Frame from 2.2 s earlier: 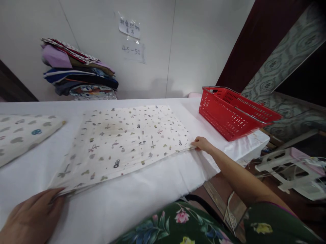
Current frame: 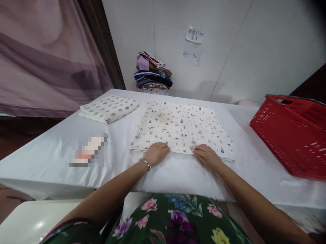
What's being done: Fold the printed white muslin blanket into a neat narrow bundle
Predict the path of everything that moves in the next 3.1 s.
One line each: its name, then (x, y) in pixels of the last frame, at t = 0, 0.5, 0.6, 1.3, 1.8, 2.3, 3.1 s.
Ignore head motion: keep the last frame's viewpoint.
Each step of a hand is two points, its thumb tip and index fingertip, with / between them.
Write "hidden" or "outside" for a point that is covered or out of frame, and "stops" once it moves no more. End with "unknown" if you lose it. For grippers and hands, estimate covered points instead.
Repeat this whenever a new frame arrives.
left hand: (169, 152)/(170, 151) (168, 148)/(170, 148) (167, 146)/(169, 145) (165, 148)/(168, 147) (164, 147)/(165, 148) (164, 149)/(165, 148) (173, 151)/(179, 150)
right hand: (196, 154)/(192, 154) (197, 152)/(193, 151) (198, 149)/(194, 149) (199, 151)/(197, 151) (198, 153)/(195, 149) (197, 154)/(195, 152) (225, 158)/(221, 154)

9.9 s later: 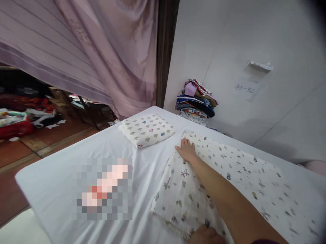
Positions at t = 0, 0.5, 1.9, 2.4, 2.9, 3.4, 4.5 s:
printed white muslin blanket: (224, 183) (232, 191) (251, 208) (252, 219) (249, 211) (253, 214) (250, 210)
left hand: outside outside (180, 230)/(180, 223) (159, 222)/(164, 211) (159, 218)/(164, 208) (160, 215)/(163, 210) (151, 210)/(158, 202)
right hand: (177, 146)/(182, 140) (176, 179)/(178, 164) outside/(217, 226) outside/(195, 235) (188, 231)/(182, 220) (190, 229)/(183, 218) (190, 237)/(183, 226)

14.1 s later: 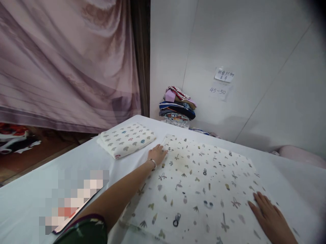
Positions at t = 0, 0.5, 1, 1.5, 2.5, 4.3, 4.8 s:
printed white muslin blanket: (204, 183) (201, 174) (200, 172) (200, 172) (200, 172) (202, 186) (201, 189)
left hand: (167, 151)/(163, 147) (168, 138)/(165, 139) (174, 139)/(171, 134) (175, 142)/(171, 137) (175, 142)/(172, 137) (143, 192)/(146, 179) unknown

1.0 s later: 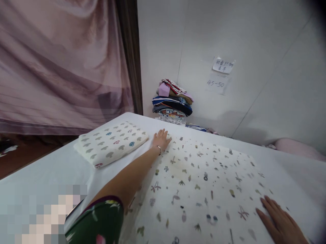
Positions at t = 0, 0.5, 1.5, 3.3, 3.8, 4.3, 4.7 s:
printed white muslin blanket: (203, 184) (203, 184) (203, 184) (204, 202) (204, 208) (211, 215) (213, 219)
left hand: (169, 140)/(166, 133) (171, 143)/(166, 137) (171, 143)/(166, 137) (130, 215)/(134, 194) unknown
right hand: (261, 218)/(259, 197) (245, 182)/(246, 171) (237, 156)/(242, 154) outside outside outside outside

